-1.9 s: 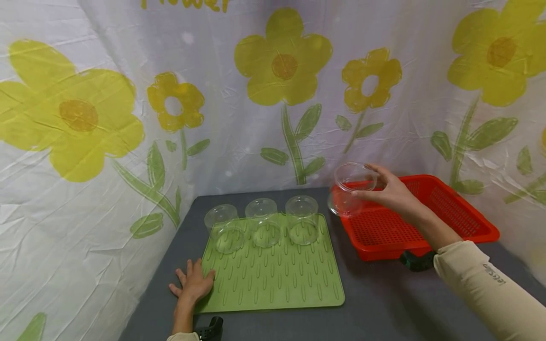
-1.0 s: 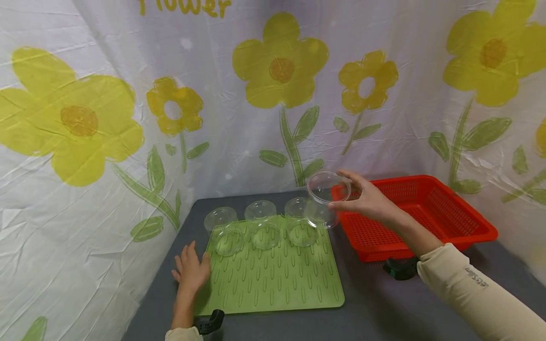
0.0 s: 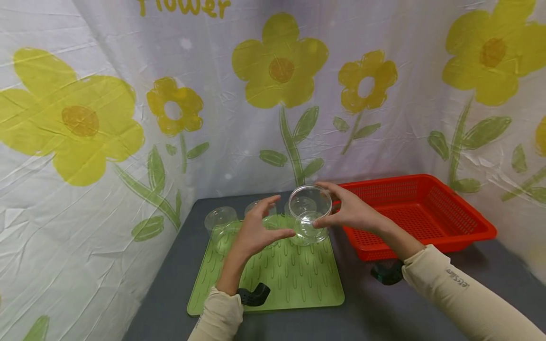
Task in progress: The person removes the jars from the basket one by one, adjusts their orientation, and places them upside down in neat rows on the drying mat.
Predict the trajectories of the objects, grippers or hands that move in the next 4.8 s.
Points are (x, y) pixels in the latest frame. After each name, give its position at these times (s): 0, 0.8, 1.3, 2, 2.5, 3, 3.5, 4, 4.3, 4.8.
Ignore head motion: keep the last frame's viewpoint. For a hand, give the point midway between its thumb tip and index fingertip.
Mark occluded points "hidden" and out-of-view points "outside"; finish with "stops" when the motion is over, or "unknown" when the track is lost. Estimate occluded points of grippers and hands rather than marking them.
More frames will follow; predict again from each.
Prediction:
clear plastic jar: (310, 212) (304, 213) (295, 210) (299, 212) (302, 217) (305, 219) (303, 219) (305, 212) (298, 209) (297, 209)
left hand: (283, 213) (294, 214) (285, 211) (287, 213) (291, 214) (299, 218) (296, 218) (283, 212) (276, 211) (275, 211)
right hand: (308, 203) (302, 209) (309, 209) (305, 213) (305, 220) (302, 224) (302, 223) (315, 201) stops

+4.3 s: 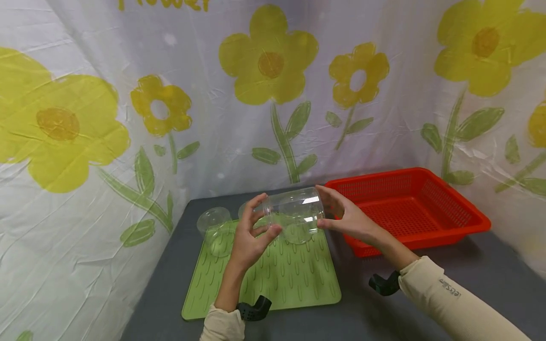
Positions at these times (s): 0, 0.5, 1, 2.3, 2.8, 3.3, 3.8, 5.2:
clear plastic jar: (291, 208) (290, 208) (290, 208) (297, 217) (292, 216) (287, 221) (286, 226) (225, 259)
left hand: (268, 211) (267, 211) (269, 213) (290, 223) (279, 220) (273, 224) (206, 226) (191, 263)
right hand: (311, 202) (307, 204) (306, 204) (295, 216) (295, 211) (289, 214) (286, 217) (223, 247)

